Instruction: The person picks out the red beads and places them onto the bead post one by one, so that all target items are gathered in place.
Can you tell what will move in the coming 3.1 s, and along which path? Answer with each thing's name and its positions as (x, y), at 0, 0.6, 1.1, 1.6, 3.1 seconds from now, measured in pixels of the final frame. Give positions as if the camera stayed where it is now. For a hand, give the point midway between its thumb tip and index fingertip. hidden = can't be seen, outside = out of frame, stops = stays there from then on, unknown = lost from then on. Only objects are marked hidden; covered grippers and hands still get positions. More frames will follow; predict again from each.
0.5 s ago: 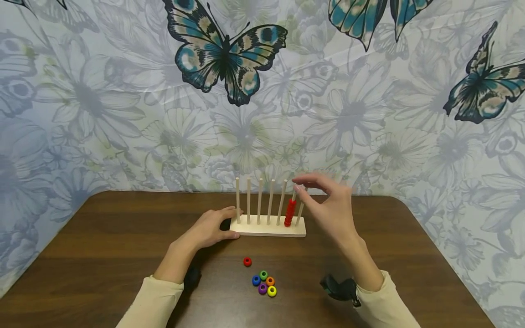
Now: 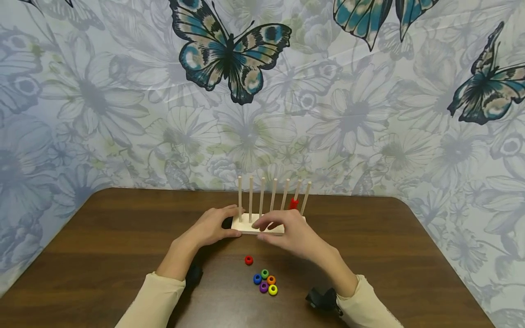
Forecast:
red bead: (249, 261) (248, 260) (250, 256) (282, 204) (295, 195)
right hand: (249, 232) (239, 260) (242, 256) (274, 206) (292, 181)

